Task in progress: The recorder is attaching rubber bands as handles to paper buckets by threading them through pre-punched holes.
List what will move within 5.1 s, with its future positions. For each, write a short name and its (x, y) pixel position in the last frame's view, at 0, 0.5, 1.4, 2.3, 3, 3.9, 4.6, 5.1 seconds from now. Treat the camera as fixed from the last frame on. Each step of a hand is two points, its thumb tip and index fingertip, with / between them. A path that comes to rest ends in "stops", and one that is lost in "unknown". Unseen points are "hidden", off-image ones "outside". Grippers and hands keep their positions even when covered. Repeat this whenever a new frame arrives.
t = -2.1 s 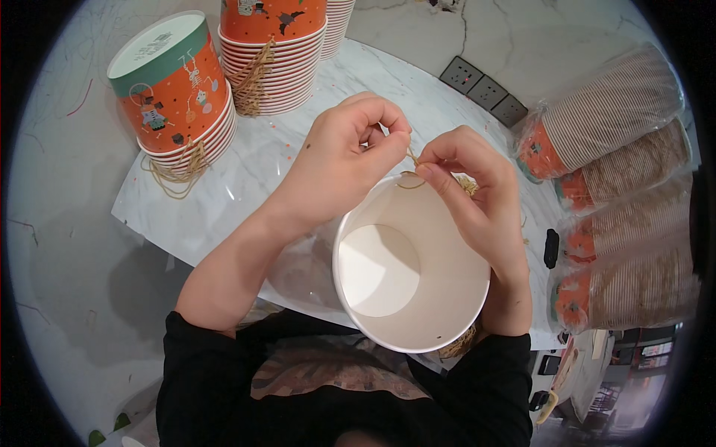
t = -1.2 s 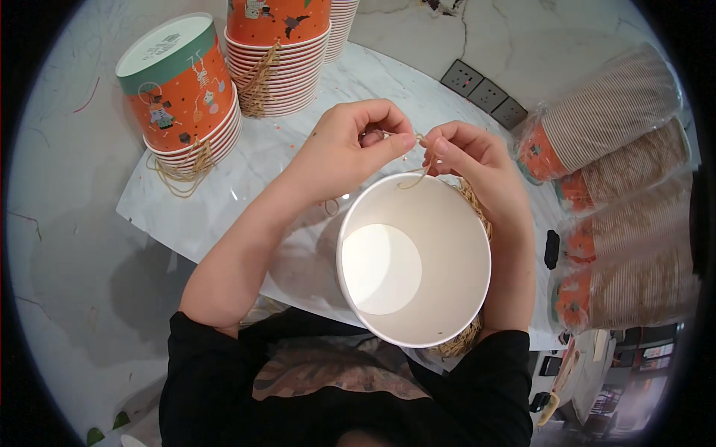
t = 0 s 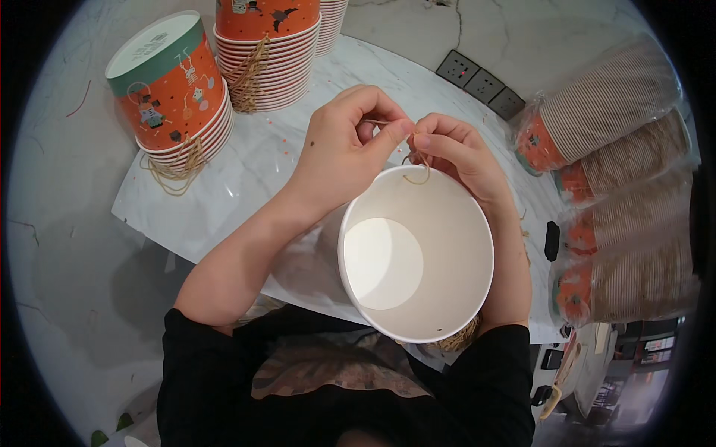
orange paper bucket with white interior: (415, 254) (415, 257) (414, 258) (403, 138) (401, 127) (400, 118) (392, 114) (408, 156)
tan handle string: (412, 136) (368, 112) (367, 112) (382, 83) (435, 110) (424, 144) (424, 135) (431, 134)
left hand: (404, 129)/(397, 129) (336, 70)/(337, 74) (334, 67)/(333, 72) (325, 57)/(328, 52) (391, 117)/(402, 110) (407, 121)/(399, 112) (394, 134)/(411, 112) (407, 125)/(429, 107)
right hand: (418, 140)/(415, 142) (412, 160)/(414, 171) (399, 162)/(400, 174) (455, 109)/(439, 108) (498, 96)/(488, 94) (416, 150)/(419, 144) (438, 145)/(445, 137) (444, 145)/(452, 138)

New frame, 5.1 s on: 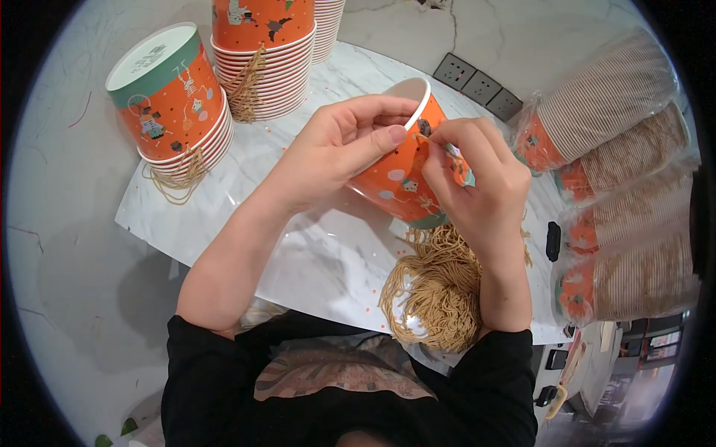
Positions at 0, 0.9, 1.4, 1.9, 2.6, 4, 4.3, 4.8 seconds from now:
orange paper bucket with white interior: (403, 162) (399, 162) (405, 158) (405, 185) (418, 228) (408, 249) (410, 252) (406, 256)
tan handle string: (425, 139) (432, 139) (436, 140) (426, 160) (437, 180) (385, 152) (394, 157) (393, 154)
left hand: (401, 131)/(422, 112) (405, 144)/(419, 110) (389, 127)/(415, 112) (401, 156)/(419, 127) (418, 183)/(438, 171) (392, 156)/(382, 148) (392, 166)/(388, 157) (398, 159)/(397, 148)
right hand: (438, 150)/(446, 142) (439, 157)/(438, 148) (464, 147)/(471, 141) (451, 154)/(450, 133) (452, 205)/(445, 187) (420, 188)/(420, 174) (431, 143)/(428, 144) (425, 167)/(420, 152)

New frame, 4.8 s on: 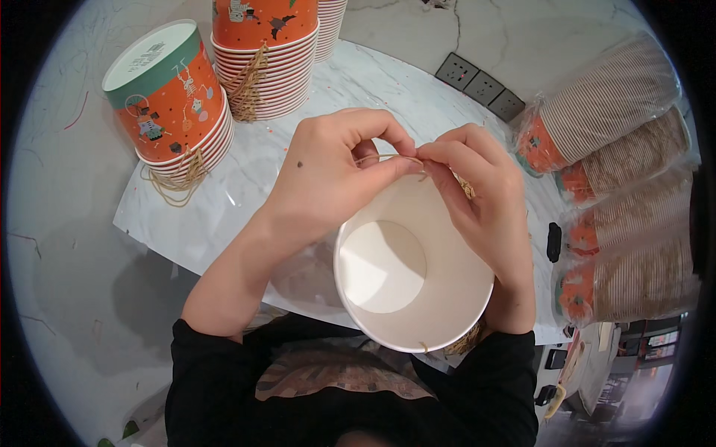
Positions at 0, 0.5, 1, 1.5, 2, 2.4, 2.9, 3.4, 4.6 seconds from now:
orange paper bucket with white interior: (413, 261) (406, 269) (405, 277) (407, 281) (406, 275) (404, 269) (403, 262) (404, 267) (403, 279)
tan handle string: (401, 158) (416, 167) (420, 177) (337, 218) (337, 214) (359, 193) (357, 237) (354, 240) (359, 252)
left hand: (406, 163)/(405, 152) (409, 166)/(407, 153) (406, 190)/(413, 181) (415, 188)/(421, 182) (415, 163)/(419, 173) (382, 123)/(417, 110) (393, 159)/(398, 111) (396, 158)/(402, 134) (404, 183)/(405, 178)
right hand: (433, 171)/(429, 156) (437, 169)/(432, 153) (435, 182)/(438, 166) (441, 175)/(442, 160) (434, 173)/(437, 154) (437, 169)/(438, 150) (442, 151)/(450, 132) (435, 149)/(445, 130) (423, 180)/(433, 165)

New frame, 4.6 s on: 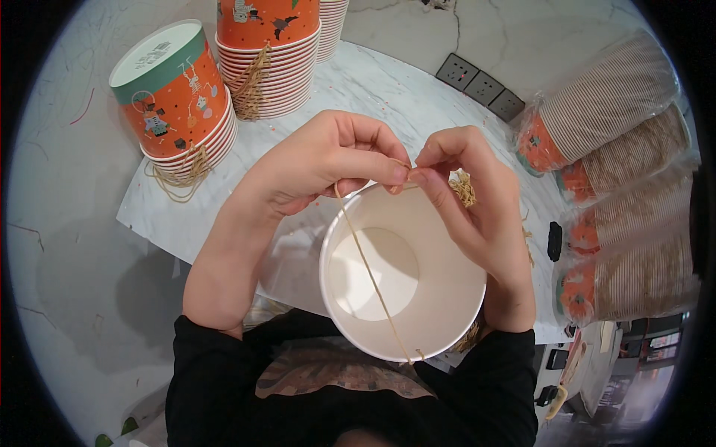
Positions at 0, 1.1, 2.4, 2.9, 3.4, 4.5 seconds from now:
tan handle string: (358, 244) (368, 263) (393, 241) (391, 240) (395, 239) (389, 240)
left hand: (402, 176)/(403, 172) (406, 161)/(403, 157) (416, 144)/(414, 136) (414, 151)/(413, 145) (416, 145)/(415, 140) (413, 146)/(412, 151)
right hand: (421, 173)/(430, 158) (409, 178)/(417, 166) (425, 149)/(425, 142) (424, 153)/(425, 152) (429, 152)/(430, 145) (423, 153)/(423, 153)

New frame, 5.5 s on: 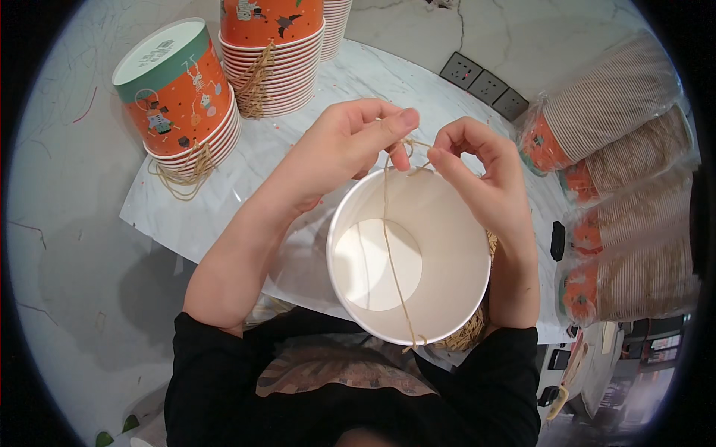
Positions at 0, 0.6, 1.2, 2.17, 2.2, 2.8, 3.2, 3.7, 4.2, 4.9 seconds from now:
orange paper bucket with white interior: (408, 256) (405, 255) (404, 255) (406, 256) (406, 257) (407, 261) (402, 261) (409, 258) (409, 215) (412, 218)
tan handle string: (386, 232) (376, 235) (379, 228) (381, 240) (380, 240) (364, 199) (359, 199) (350, 198) (348, 175) (349, 178)
left hand: (410, 128)/(416, 134) (407, 138)/(398, 145) (398, 129)/(400, 132) (414, 136)/(410, 122) (411, 133)/(407, 121) (360, 90)/(341, 95) (358, 92)/(342, 98) (337, 90)/(318, 94) (322, 79)/(314, 84) (322, 87)/(315, 87)
right hand: (436, 156)/(441, 155) (432, 166)/(435, 165) (440, 164)/(444, 169) (418, 158)/(416, 150) (417, 159)/(416, 151) (423, 164)/(420, 169) (421, 166)/(416, 169) (422, 169)/(419, 169) (426, 137)/(424, 140) (430, 133)/(418, 137)

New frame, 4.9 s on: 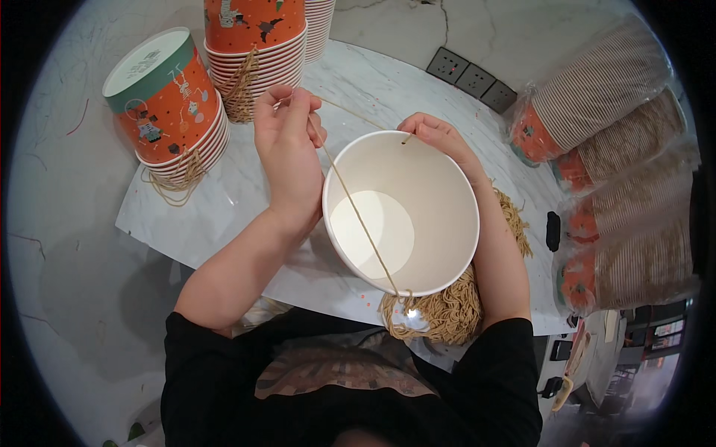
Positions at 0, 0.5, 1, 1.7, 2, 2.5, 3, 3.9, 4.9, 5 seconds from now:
orange paper bucket with white interior: (401, 213) (401, 217) (397, 219) (393, 177) (432, 100) (246, 148) (127, 49) (164, 95) stops
tan handle string: (338, 177) (337, 175) (333, 180) (291, 171) (340, 185) (338, 248) (274, 221) (189, 180) stops
left hand: (304, 88)/(298, 89) (306, 91)/(298, 93) (303, 91)/(288, 90) (313, 95)/(308, 88) (328, 190)/(335, 188) (186, 211)/(211, 192) (84, 112)/(102, 98) (135, 190)/(120, 171) (173, 192)/(144, 172) (178, 193)/(144, 171)
right hand: (415, 127)/(404, 132) (415, 142)/(409, 134) (413, 149)/(413, 137) (442, 119)/(445, 126) (530, 140)/(552, 140) (357, 291)/(397, 179) (115, 93)/outside (183, 87)/(215, 27) outside outside

